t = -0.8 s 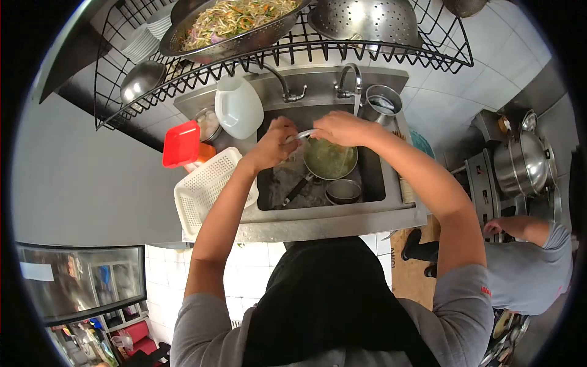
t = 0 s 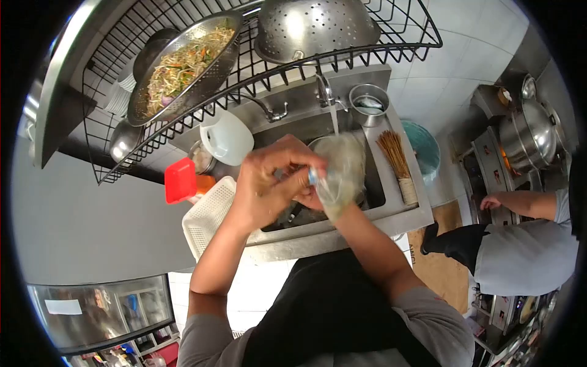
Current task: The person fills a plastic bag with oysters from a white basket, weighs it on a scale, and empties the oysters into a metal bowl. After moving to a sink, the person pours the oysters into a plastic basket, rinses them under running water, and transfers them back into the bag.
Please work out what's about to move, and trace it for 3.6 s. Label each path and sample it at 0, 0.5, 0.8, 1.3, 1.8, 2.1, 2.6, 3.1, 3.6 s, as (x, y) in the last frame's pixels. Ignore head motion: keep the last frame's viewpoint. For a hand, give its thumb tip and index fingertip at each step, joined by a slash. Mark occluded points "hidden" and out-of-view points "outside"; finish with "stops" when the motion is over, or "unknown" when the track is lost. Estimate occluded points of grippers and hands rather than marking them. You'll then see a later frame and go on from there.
clear plastic bag: (338, 174) (286, 184) (286, 174) (297, 182) (288, 194) (277, 208) (262, 201) (213, 207) (211, 207)
left hand: (309, 171)/(321, 166) (273, 174)/(276, 163) (281, 168)/(284, 164) (291, 172)/(293, 168) (283, 185)/(285, 188) (273, 187)/(277, 189) (257, 199)/(263, 199) (208, 206)/(208, 205) (204, 212)/(206, 211)
right hand: (318, 175)/(305, 174) (288, 166)/(287, 158) (289, 179)/(290, 168) (297, 172)/(304, 169) (289, 185)/(289, 179) (280, 193)/(281, 190) (247, 186)/(249, 184) (195, 200)/(210, 199) (287, 194)/(289, 189)

